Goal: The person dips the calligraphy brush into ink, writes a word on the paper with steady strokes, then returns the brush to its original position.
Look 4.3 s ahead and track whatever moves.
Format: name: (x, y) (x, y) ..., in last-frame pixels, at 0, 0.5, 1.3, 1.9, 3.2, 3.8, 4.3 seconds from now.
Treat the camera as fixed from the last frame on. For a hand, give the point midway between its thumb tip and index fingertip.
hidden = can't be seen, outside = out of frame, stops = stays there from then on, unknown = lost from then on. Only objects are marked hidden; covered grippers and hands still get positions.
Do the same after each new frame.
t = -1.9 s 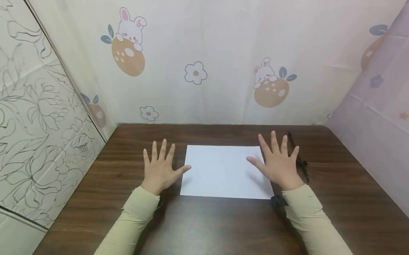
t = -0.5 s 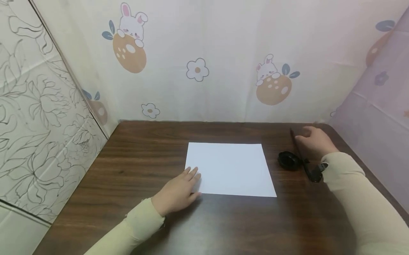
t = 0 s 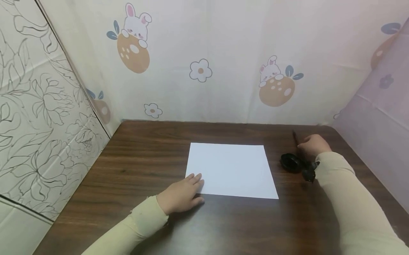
dark calligraphy brush: (301, 154) (301, 154) (301, 152) (311, 140) (313, 125) stops
right hand: (310, 146) (309, 154) (310, 153) (319, 132) (319, 125) (319, 128) (321, 125)

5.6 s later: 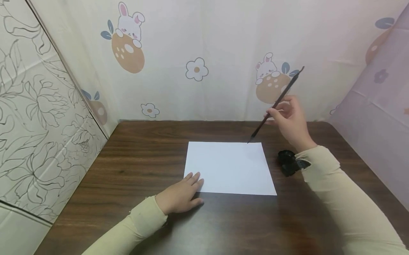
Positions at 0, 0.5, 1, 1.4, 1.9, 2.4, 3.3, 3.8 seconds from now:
dark calligraphy brush: (275, 106) (239, 109) (216, 115) (205, 118) (200, 126) (198, 131) (196, 136) (196, 138)
right hand: (278, 104) (243, 110) (220, 115) (209, 119) (205, 126) (202, 131) (201, 136) (200, 139)

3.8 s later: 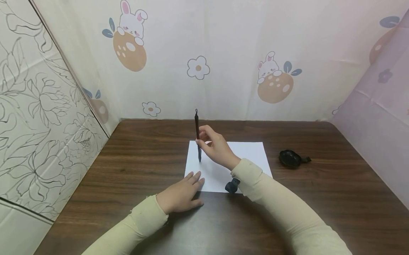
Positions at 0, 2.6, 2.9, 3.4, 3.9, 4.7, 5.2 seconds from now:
dark calligraphy brush: (198, 137) (206, 129) (208, 131) (209, 134) (210, 132) (211, 129) (212, 126)
right hand: (203, 137) (211, 129) (212, 131) (213, 135) (214, 132) (215, 128) (216, 125)

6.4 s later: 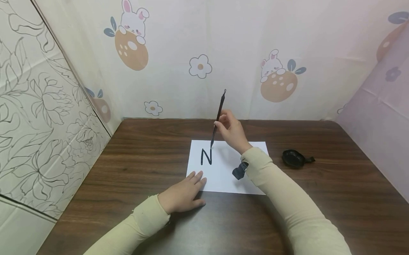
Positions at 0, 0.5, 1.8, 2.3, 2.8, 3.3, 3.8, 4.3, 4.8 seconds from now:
dark calligraphy brush: (217, 120) (220, 123) (220, 129) (222, 131) (224, 129) (224, 129) (226, 127) (228, 126) (231, 122)
right hand: (222, 119) (224, 123) (224, 129) (226, 131) (228, 129) (229, 127) (231, 126) (233, 124) (236, 123)

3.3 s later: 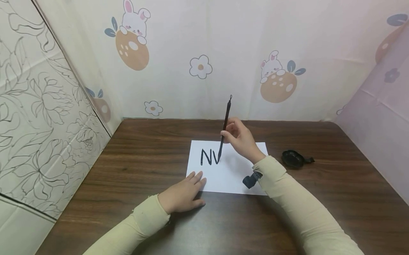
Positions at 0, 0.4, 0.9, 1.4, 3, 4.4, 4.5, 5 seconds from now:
dark calligraphy brush: (224, 129) (226, 127) (228, 126) (231, 123) (230, 128) (233, 133) (235, 130) (242, 122)
right hand: (229, 128) (230, 126) (232, 124) (235, 123) (234, 130) (237, 134) (239, 132) (246, 123)

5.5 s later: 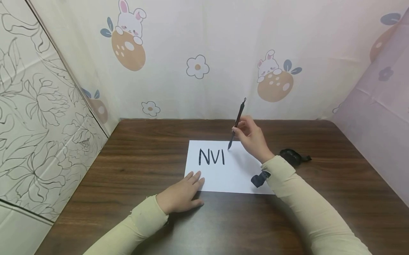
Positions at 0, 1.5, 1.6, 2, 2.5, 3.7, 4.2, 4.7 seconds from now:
dark calligraphy brush: (236, 125) (233, 133) (235, 130) (243, 120) (240, 123) (240, 129) (237, 132) (234, 134)
right hand: (241, 126) (238, 134) (240, 131) (247, 121) (245, 124) (245, 130) (243, 132) (239, 134)

